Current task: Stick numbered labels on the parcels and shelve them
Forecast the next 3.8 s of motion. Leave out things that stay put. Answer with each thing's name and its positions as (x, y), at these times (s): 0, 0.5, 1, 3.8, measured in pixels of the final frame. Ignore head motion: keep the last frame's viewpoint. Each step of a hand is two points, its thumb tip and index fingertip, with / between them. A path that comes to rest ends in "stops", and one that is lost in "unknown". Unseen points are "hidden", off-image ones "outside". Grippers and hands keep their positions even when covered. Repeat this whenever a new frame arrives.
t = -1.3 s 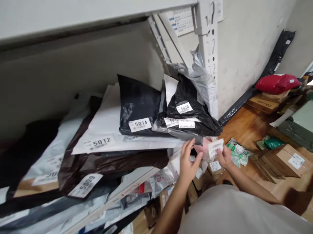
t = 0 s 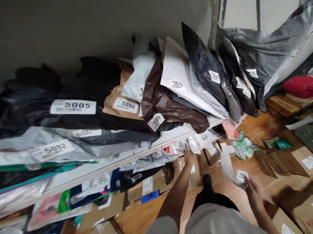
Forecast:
strip of numbered labels: (237, 177) (234, 195) (230, 216) (178, 181)
left hand: (192, 149)/(187, 145) (183, 151)/(176, 146) (179, 149)/(177, 147) (164, 159)/(169, 158)

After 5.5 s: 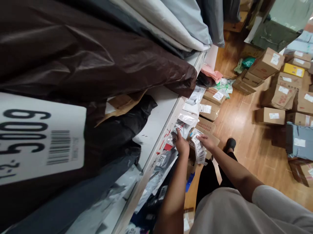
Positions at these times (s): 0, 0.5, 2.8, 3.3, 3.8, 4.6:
strip of numbered labels: (198, 147) (195, 148) (192, 138) (194, 141) (191, 147) (184, 148)
pale mailer with red print: (179, 129) (178, 128) (178, 128) hidden hidden (167, 123)
left hand: (183, 137)/(179, 127) (184, 141)/(183, 139) (174, 130)/(175, 129) unknown
right hand: (196, 136)/(197, 140) (181, 135)/(190, 139) (177, 130)/(181, 132) (187, 131)/(188, 133) (181, 136)/(183, 139) (177, 139)/(178, 142)

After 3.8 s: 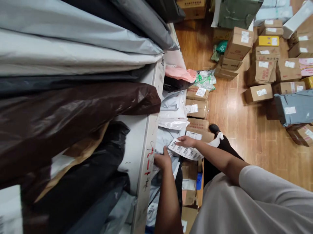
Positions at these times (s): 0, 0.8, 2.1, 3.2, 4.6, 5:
strip of numbered labels: (185, 151) (180, 153) (175, 138) (192, 141) (191, 136) (200, 126)
label 5004: hidden hidden (164, 140) (164, 148) (162, 144) (162, 144)
label 5005: hidden hidden (172, 145) (185, 143) (182, 136) (179, 134)
right hand: (173, 144)/(176, 146) (171, 147)/(173, 150) (165, 134)/(168, 136) (184, 139)/(186, 140) (177, 129)/(186, 130) (191, 122)/(196, 125)

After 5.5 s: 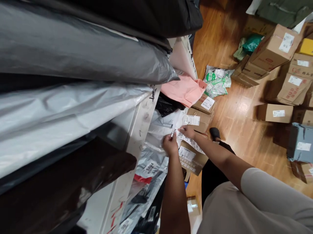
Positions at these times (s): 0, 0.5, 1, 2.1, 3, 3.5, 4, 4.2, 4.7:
strip of numbered labels: (188, 140) (187, 140) (196, 141) (183, 132) (181, 114) (185, 100) (189, 87) stops
light grey mailer: (164, 122) (164, 122) (164, 122) (164, 122) (163, 115) (169, 108) (163, 115) (163, 114) (165, 114)
label 5005: (170, 158) (167, 166) (167, 166) (167, 166) (167, 166) (167, 166) (167, 166) (167, 166) hidden
label 5008: hidden hidden hidden hidden (168, 93) (175, 84) (181, 75) (181, 76) (182, 78)
left hand: (174, 133)/(173, 135) (173, 132)/(173, 133) (175, 133)/(164, 132) (169, 118)/(168, 121) (154, 116)/(150, 115) (177, 132)/(176, 129) (165, 141)/(164, 144) (164, 142)/(163, 145) (166, 141)/(165, 145)
right hand: (175, 130)/(181, 132) (175, 131)/(184, 133) (186, 133)/(195, 134) (176, 120)/(184, 128) (176, 95)/(174, 100) unknown

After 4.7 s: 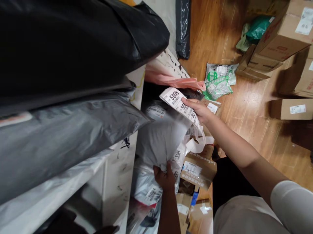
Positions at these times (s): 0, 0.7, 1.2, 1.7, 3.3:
strip of numbered labels: (182, 106) (178, 161) (179, 162) hidden (207, 148)
light grey mailer: (160, 138) (165, 154) stops
label 5008: (172, 97) (164, 150) (165, 153) (172, 149) hidden
left hand: (168, 162)/(168, 165) (159, 150)/(161, 146) (162, 150)/(163, 150) (166, 147)/(159, 142) (172, 120)/(176, 109)
right hand: (178, 101)/(176, 106) (166, 160)/(174, 155) (165, 154)/(180, 154) unknown

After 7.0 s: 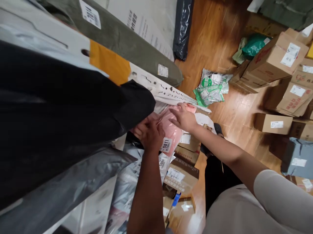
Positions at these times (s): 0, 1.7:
strip of numbered labels: (203, 122) (183, 138)
left hand: (162, 123)/(158, 119) (165, 130)/(155, 124)
right hand: (168, 119)/(169, 108) (167, 118)/(173, 125)

